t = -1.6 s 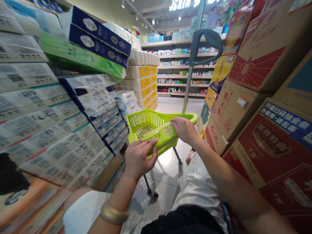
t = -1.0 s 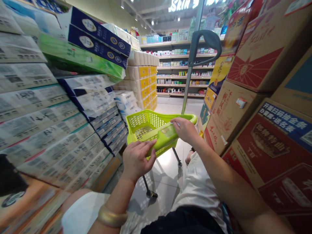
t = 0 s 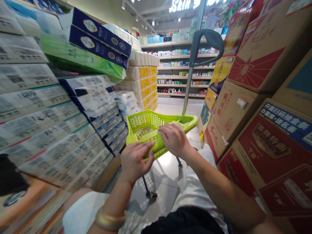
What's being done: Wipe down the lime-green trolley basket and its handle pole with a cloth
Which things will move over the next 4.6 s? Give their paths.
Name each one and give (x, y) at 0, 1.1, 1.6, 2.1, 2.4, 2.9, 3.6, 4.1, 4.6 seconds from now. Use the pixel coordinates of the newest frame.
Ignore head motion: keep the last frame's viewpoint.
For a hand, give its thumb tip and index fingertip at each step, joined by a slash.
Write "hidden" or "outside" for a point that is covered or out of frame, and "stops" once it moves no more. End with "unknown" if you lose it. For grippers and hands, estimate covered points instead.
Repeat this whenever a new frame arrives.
lime-green shopping trolley with pole: (154, 132) (155, 133) (154, 132) (152, 130) (150, 130) stops
small white cloth: (160, 131) (181, 124) (179, 129) hidden hidden hidden (177, 139) (174, 141) (171, 143)
left hand: (153, 150)/(156, 144) (146, 153)/(151, 146) (137, 147)/(139, 142) (166, 135)/(164, 130) (166, 137)/(163, 132) (158, 140)/(157, 134) (156, 141)/(157, 134) (155, 142)/(156, 135) (154, 143)/(156, 135)
right hand: (163, 132)/(158, 131) (181, 124)/(177, 126) (180, 129)/(177, 132) (173, 130)/(171, 130) (170, 132)/(169, 133) (172, 133)/(168, 135) (176, 137)/(173, 137) (174, 140)/(170, 140) (172, 142)/(168, 142)

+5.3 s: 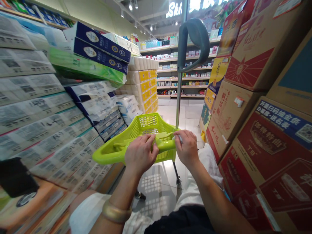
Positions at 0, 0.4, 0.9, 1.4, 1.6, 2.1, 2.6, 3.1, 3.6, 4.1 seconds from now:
lime-green shopping trolley with pole: (149, 133) (149, 133) (150, 134) (151, 137) (151, 139) (145, 140) (142, 141) (143, 141) (142, 141) (140, 142)
small white cloth: (176, 137) (169, 141) (176, 140) (179, 143) (176, 140) (159, 133) (155, 130) (156, 129) (153, 115) (148, 97)
left hand: (154, 144)/(156, 137) (154, 144)/(155, 136) (148, 147)/(151, 139) (133, 153)/(140, 141) (129, 151)/(133, 137) (154, 149)/(154, 157) (151, 152)/(150, 160) (151, 153)/(150, 159) (149, 154)/(149, 160) (148, 156)/(148, 162)
right hand: (176, 137)/(172, 136) (168, 141)/(165, 142) (181, 136)/(176, 138) (181, 136)/(178, 140) (178, 133)/(175, 135) (161, 123)/(157, 125) (159, 121)/(155, 119) (148, 132)/(151, 121) (148, 119)/(152, 107) (148, 95)/(146, 81)

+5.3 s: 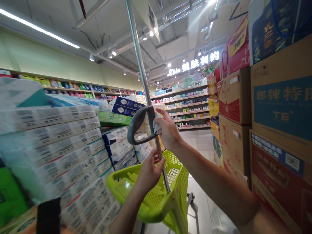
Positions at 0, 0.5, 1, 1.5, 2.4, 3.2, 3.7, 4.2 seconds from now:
lime-green shopping trolley with pole: (160, 181) (155, 183) (153, 188) (152, 189) (152, 188) stops
small white cloth: (158, 122) (155, 112) (135, 129) (142, 140) (139, 138) (149, 118) (150, 138) (148, 142)
left hand: (165, 156)/(162, 148) (149, 143)/(149, 139) (150, 148)/(149, 141) (146, 151)/(136, 129) (133, 144)/(134, 128) (140, 142)/(140, 131) stops
right hand: (154, 121)/(156, 113) (150, 110)/(154, 100) (138, 145)/(116, 144) (146, 152)/(136, 137) (150, 143)/(138, 146) (150, 118)/(147, 118) (150, 144)/(144, 136) (146, 147)/(134, 137)

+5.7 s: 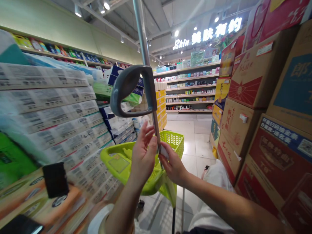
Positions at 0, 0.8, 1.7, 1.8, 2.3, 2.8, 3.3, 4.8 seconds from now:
small white cloth: (164, 151) (160, 169) (154, 166) (154, 166) (158, 169) (154, 171) (153, 171) (152, 175)
left hand: (154, 135)/(147, 120) (155, 163)/(155, 154) (155, 170)/(155, 161) (154, 171)/(154, 162) (151, 175)/(150, 162) (150, 175)/(151, 166) (149, 175)/(150, 168) (145, 173)/(148, 171)
right hand: (159, 154)/(156, 142) (165, 173)/(158, 170) (153, 176)/(151, 155) (152, 178)/(150, 156) (155, 171)/(154, 160) (150, 172)/(148, 175) (153, 177)/(148, 160) (154, 183)/(146, 172)

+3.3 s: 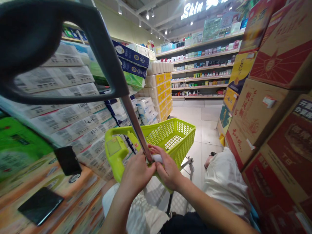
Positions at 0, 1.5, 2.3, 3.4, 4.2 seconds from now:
left hand: (153, 161)/(154, 154) (149, 159)/(152, 157) (149, 160)/(152, 158) (149, 158)/(150, 157) (148, 159)/(149, 159)
right hand: (157, 163)/(152, 147) (159, 169)/(150, 158) (160, 168)/(151, 160) (159, 166)/(149, 158) (164, 165)/(159, 151)

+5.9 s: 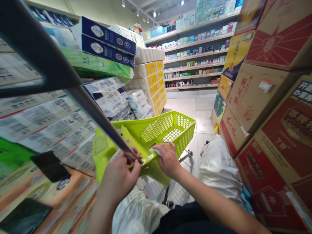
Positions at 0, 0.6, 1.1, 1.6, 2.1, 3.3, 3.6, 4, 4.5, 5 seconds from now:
small white cloth: (156, 151) (162, 148) (162, 148) (158, 150) (157, 151) (160, 151) (165, 148) (170, 148) (162, 149) (161, 149)
left hand: (138, 159)/(139, 160) (139, 158)/(139, 159) (137, 157)/(137, 159) (134, 158)/(135, 159) (128, 168)/(117, 156) (157, 170)/(155, 153) stops
right hand: (162, 158)/(153, 150) (166, 155)/(158, 147) (165, 156)/(157, 147) (162, 158)/(153, 150) (161, 158)/(153, 149) (164, 158)/(157, 149) (170, 154)/(164, 143) (170, 149)/(168, 145) (163, 152)/(158, 147) (161, 150)/(156, 149)

